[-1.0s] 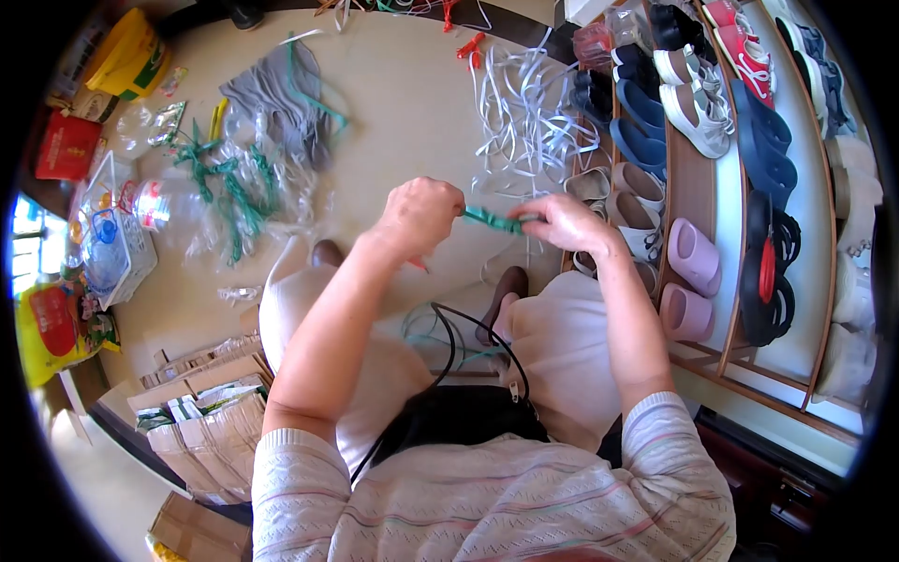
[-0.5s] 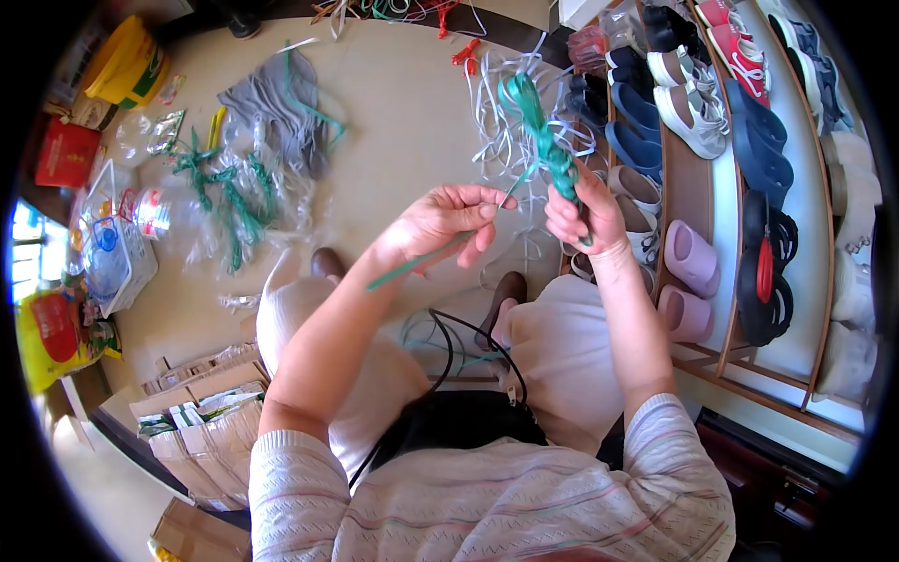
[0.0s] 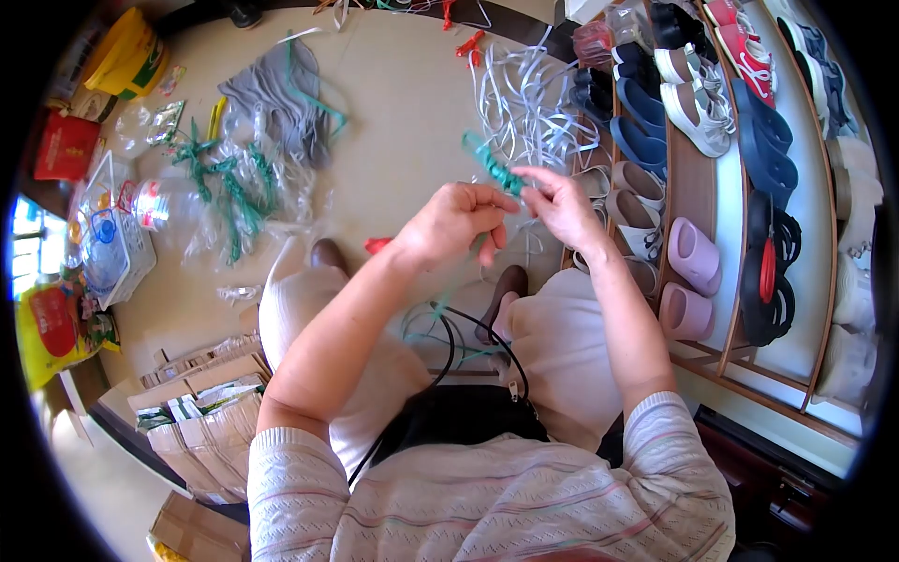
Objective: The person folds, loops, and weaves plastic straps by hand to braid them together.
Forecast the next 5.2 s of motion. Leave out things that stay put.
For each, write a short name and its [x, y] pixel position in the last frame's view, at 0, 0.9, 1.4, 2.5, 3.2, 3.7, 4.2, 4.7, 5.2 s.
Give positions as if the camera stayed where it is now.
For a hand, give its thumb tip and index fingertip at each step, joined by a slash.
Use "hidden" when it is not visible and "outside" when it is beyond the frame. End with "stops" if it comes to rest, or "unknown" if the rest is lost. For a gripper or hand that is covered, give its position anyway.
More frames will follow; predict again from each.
green plastic strap bundle: [504, 177] [531, 142] [501, 154] [507, 156] [496, 150] [503, 151] stops
left hand: [501, 216]/[509, 201] [481, 160]/[480, 166] [490, 169]/[488, 168] [493, 177]/[489, 198] [496, 171]/[498, 190] [495, 179]/[500, 189] stops
right hand: [520, 192]/[512, 173] [553, 161]/[535, 155] [513, 170]/[506, 152] [521, 169]/[510, 150] [509, 173]/[506, 148] [513, 175]/[514, 149] [511, 177]/[511, 147] [523, 166]/[514, 145] [515, 172]/[511, 146]

